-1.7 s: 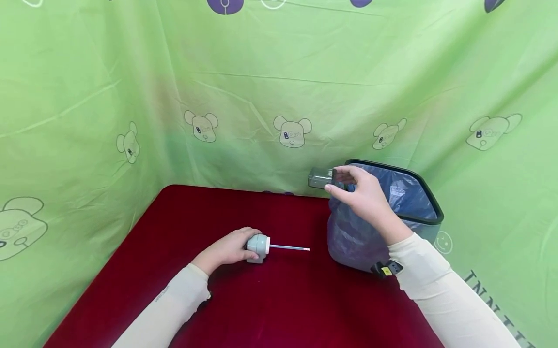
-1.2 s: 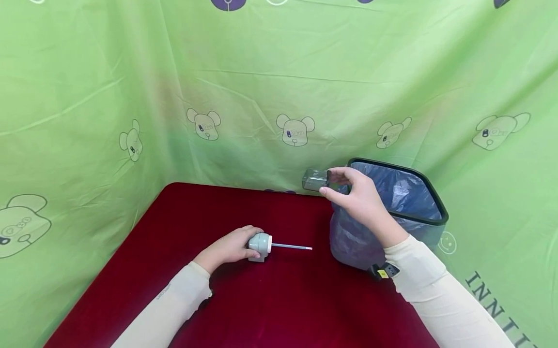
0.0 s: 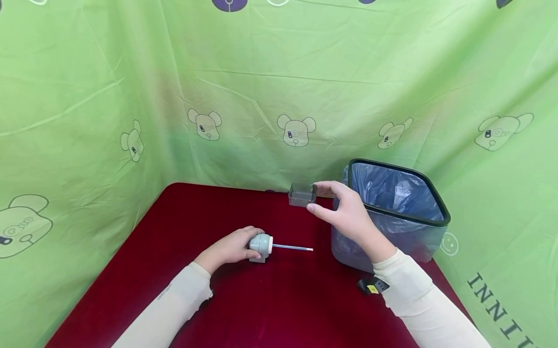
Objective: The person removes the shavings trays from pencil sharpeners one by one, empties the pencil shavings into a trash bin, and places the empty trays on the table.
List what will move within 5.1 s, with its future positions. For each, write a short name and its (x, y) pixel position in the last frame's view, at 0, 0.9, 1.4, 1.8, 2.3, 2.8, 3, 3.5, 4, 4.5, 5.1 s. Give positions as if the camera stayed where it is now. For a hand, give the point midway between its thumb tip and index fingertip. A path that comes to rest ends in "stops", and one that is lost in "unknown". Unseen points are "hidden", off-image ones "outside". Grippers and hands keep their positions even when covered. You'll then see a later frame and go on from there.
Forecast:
transparent gray shavings tray: (302, 194) (297, 203) (296, 209) (294, 214) (292, 219) (290, 225) (288, 228) (286, 236) (283, 242) (280, 248) (277, 254)
right hand: (317, 197) (313, 207) (310, 212) (309, 217) (307, 222) (304, 228) (302, 231) (299, 238) (295, 244) (292, 250) (289, 257)

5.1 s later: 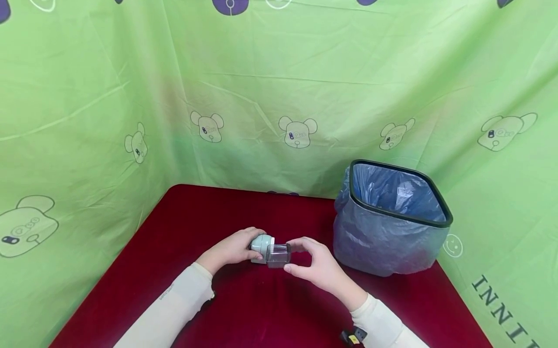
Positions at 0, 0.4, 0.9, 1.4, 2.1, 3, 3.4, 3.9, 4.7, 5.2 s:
transparent gray shavings tray: (278, 255) (279, 258) (278, 263) (277, 268) (278, 270) (278, 276) (277, 278) (277, 282) stops
right hand: (291, 258) (291, 261) (290, 266) (290, 270) (290, 272) (288, 277) (287, 279) (287, 283) (287, 287) (289, 287)

